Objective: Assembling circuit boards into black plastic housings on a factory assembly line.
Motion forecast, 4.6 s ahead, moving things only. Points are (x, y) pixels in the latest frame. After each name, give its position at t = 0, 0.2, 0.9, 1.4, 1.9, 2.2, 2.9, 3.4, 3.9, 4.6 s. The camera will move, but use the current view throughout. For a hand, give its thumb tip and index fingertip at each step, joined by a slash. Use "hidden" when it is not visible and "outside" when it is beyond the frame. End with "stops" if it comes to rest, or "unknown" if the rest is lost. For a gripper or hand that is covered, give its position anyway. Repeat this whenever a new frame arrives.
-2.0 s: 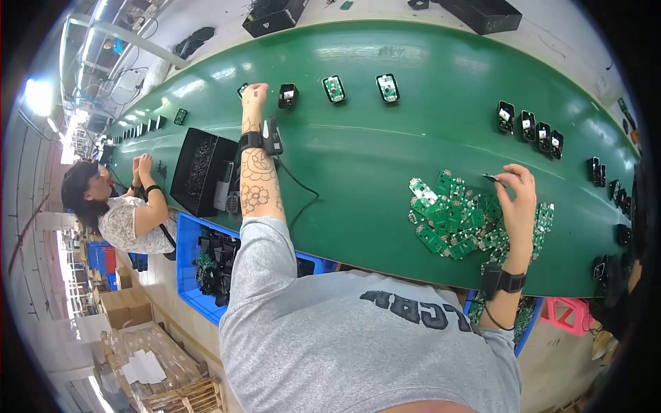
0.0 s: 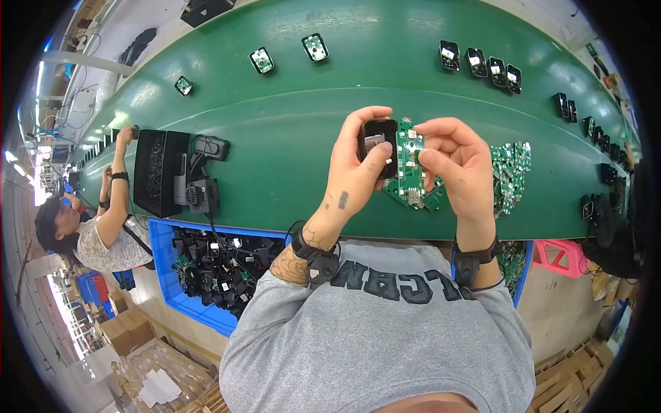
black plastic housing: (379, 148) (378, 139) (393, 137) (395, 150) (397, 145) (398, 142) (411, 148) (419, 143) (421, 127) (414, 152)
green circuit board: (410, 160) (399, 163) (408, 161) (404, 160) (411, 157) (409, 161) (411, 148) (419, 142) (421, 125) (422, 150)
left hand: (384, 146)/(386, 114) (393, 146)/(391, 113) (389, 144)/(403, 109) (410, 144)/(412, 111) (406, 150)/(416, 110) (402, 147)/(413, 107) (429, 177)/(402, 96) (432, 160)/(409, 92) (420, 141)/(414, 98) (423, 171)/(403, 131)
right hand: (421, 153)/(416, 129) (410, 150)/(407, 124) (423, 150)/(421, 126) (417, 148)/(415, 123) (423, 145)/(421, 120) (419, 150)/(417, 126) (416, 145)/(420, 113) (417, 141)/(413, 111) (421, 122)/(418, 95) (422, 180)/(424, 165)

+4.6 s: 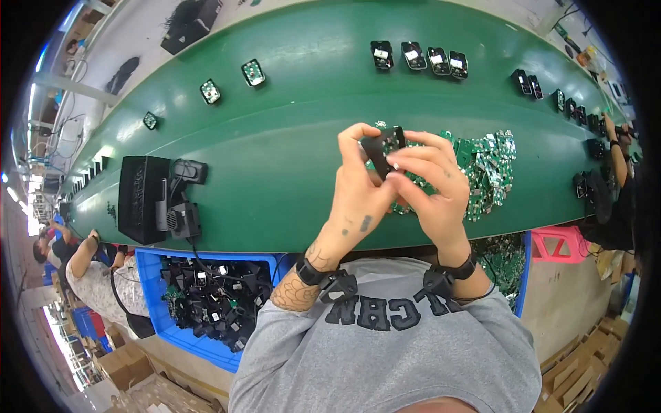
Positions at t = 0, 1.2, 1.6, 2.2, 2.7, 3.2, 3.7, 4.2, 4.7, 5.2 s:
black plastic housing: (383, 151) (391, 162) (392, 160) (397, 157) (396, 176) (391, 146) (328, 66) (280, 72) stops
green circuit board: (391, 147) (402, 161) (406, 160) (400, 169) (395, 175) (397, 144) (334, 64) (308, 69) (280, 74) (280, 74)
black plastic housing: (382, 55) (382, 55) (382, 55) (382, 55) (382, 55) (382, 55) (382, 55) (382, 55) (347, 61) (383, 138)
green circuit board: hidden hidden hidden hidden hidden hidden hidden (456, 145) (449, 155) (469, 162)
left hand: (396, 170)/(370, 131) (394, 178)/(383, 144) (398, 179)/(384, 145) (401, 176)/(387, 145) (372, 167)/(386, 178) (385, 167)/(374, 130) (318, 79)/(299, 64) (313, 52)/(304, 46) (338, 63)/(331, 53) (363, 140)/(364, 113)
right hand: (396, 178)/(395, 160) (413, 182)/(416, 179) (408, 177)/(412, 178) (413, 170)/(408, 157) (417, 194)/(408, 181) (402, 162)/(403, 153) (433, 155)/(427, 136) (457, 152)/(465, 147) (451, 156)/(450, 148) (477, 166)/(479, 149)

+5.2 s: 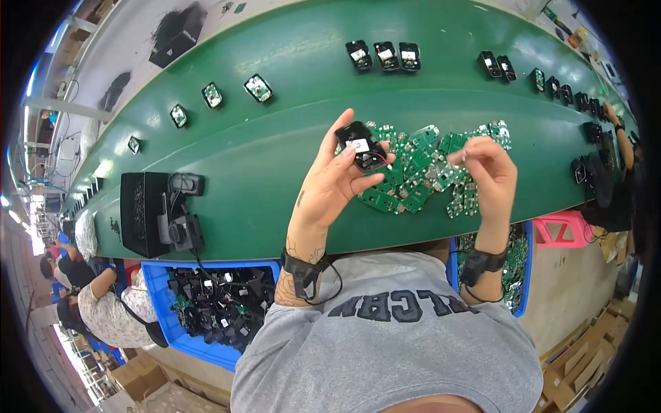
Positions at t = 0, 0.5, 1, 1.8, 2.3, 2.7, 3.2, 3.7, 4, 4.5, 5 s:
black plastic housing: (360, 147) (381, 168) (392, 177) (398, 180) (399, 175) (401, 165) (387, 158) (385, 158) (399, 179) (384, 176) (388, 178)
green circuit board: (458, 157) (414, 200) (409, 180) (403, 173) (401, 169) (403, 159) (388, 153) (385, 154) (397, 176) (394, 173) hidden
left hand: (349, 145)/(349, 116) (367, 159)/(376, 129) (387, 174)/(395, 140) (413, 199)/(387, 125) (408, 194)/(386, 122) (394, 184)/(384, 126) (394, 173)/(378, 130) (400, 169)/(379, 121) (397, 186)/(390, 149) (389, 183)/(369, 151) (392, 188)/(380, 156)
right hand: (466, 160)/(466, 143) (424, 179)/(423, 166) (415, 164)/(412, 152) (401, 167)/(392, 145) (400, 164)/(391, 135) (404, 160)/(398, 131) (413, 159)/(415, 118) (413, 174)/(404, 168) (425, 167)/(405, 170) (411, 191)/(412, 190) (413, 197)/(415, 193)

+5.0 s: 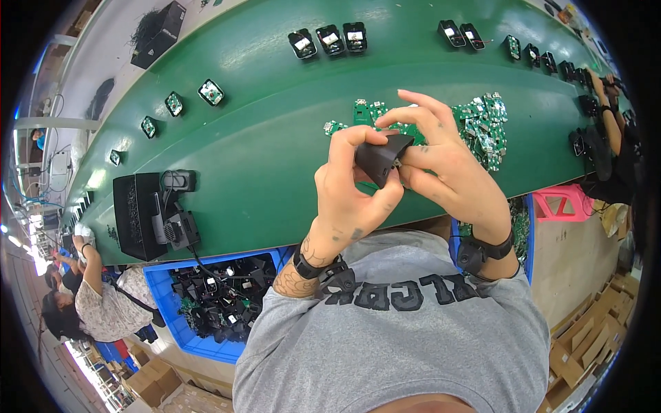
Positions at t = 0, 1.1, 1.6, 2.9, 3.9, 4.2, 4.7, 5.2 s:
black plastic housing: (382, 158) (404, 151) (397, 140) (397, 127) (239, 64) stops
green circuit board: hidden hidden (407, 142) (405, 125) (239, 64) stops
black plastic housing: (303, 43) (303, 43) (303, 43) (303, 43) (290, 58) (285, 60) (331, 107) (360, 118)
green circuit board: hidden hidden hidden hidden (444, 83) (450, 91) (447, 104) (420, 111)
left hand: (387, 168)/(373, 135) (407, 168)/(397, 136) (399, 151)/(387, 126) (397, 142)/(379, 114) (287, 61)/(278, 50) (284, 61)/(271, 49) (336, 100)/(332, 81) (378, 117)/(359, 92)
right hand: (411, 176)/(412, 172) (424, 168)/(423, 169) (429, 142)/(424, 128) (415, 156)/(411, 135) (457, 89)/(458, 86) (456, 97)/(462, 98) (452, 95)/(444, 98) (426, 118)/(427, 115)

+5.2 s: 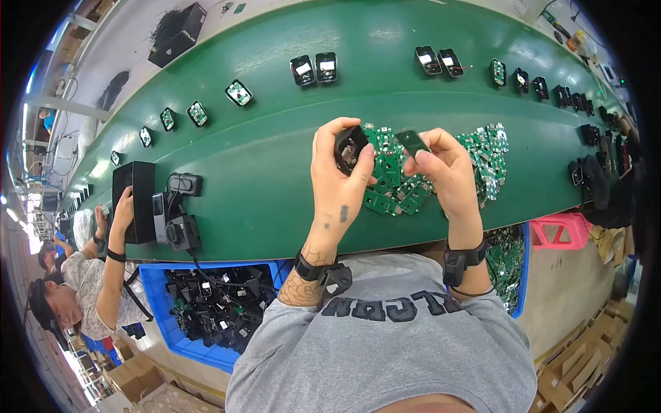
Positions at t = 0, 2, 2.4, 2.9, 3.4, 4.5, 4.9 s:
black plastic housing: (351, 151) (361, 151) (378, 145) (397, 150) (406, 158) (401, 145) (403, 151)
green circuit board: (413, 145) (393, 144) (380, 146) (394, 152) (400, 159) (397, 147) (396, 154)
left hand: (371, 148)/(354, 122) (377, 149)/(361, 121) (387, 175)/(381, 117) (409, 175)/(389, 114) (413, 179)/(397, 120) (413, 171)/(383, 130) (413, 176)/(396, 130)
right hand: (418, 152)/(419, 148) (407, 174)/(409, 162) (400, 177)/(397, 163) (425, 171)/(425, 143) (404, 162)/(398, 129) (409, 158)/(409, 151) (410, 159)/(410, 147)

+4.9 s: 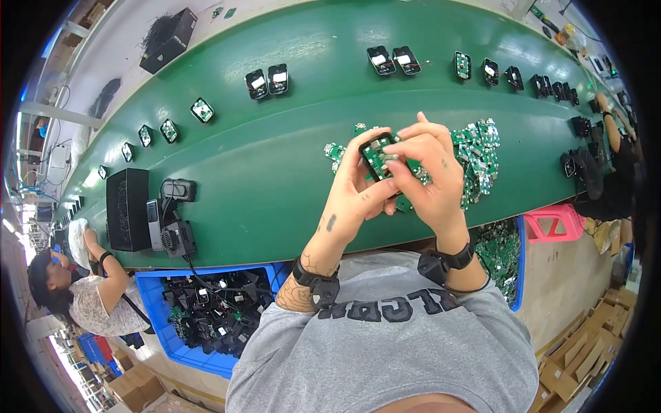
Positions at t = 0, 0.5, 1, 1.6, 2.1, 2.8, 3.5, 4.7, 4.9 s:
black plastic housing: (381, 159) (382, 166) (381, 163) (379, 164) (378, 165) (384, 168) (387, 177) (356, 132) (309, 83)
green circuit board: (380, 158) (381, 165) (379, 161) (381, 163) (388, 161) (387, 168) (386, 174) (365, 130) (311, 83)
left hand: (398, 180)/(381, 132) (375, 166)/(367, 134) (373, 165)/(377, 132) (380, 172)/(377, 138) (387, 174)/(374, 139) (398, 183)/(384, 149) (373, 163)/(385, 162) (362, 139)/(346, 117) (311, 84)/(302, 79)
right hand: (394, 163)/(393, 151) (407, 160)/(397, 161) (391, 169)/(391, 154) (400, 170)/(399, 165) (399, 173)/(402, 171) (405, 179)/(408, 175) (409, 190)/(400, 178) (390, 166)/(378, 151) (392, 125)/(388, 115)

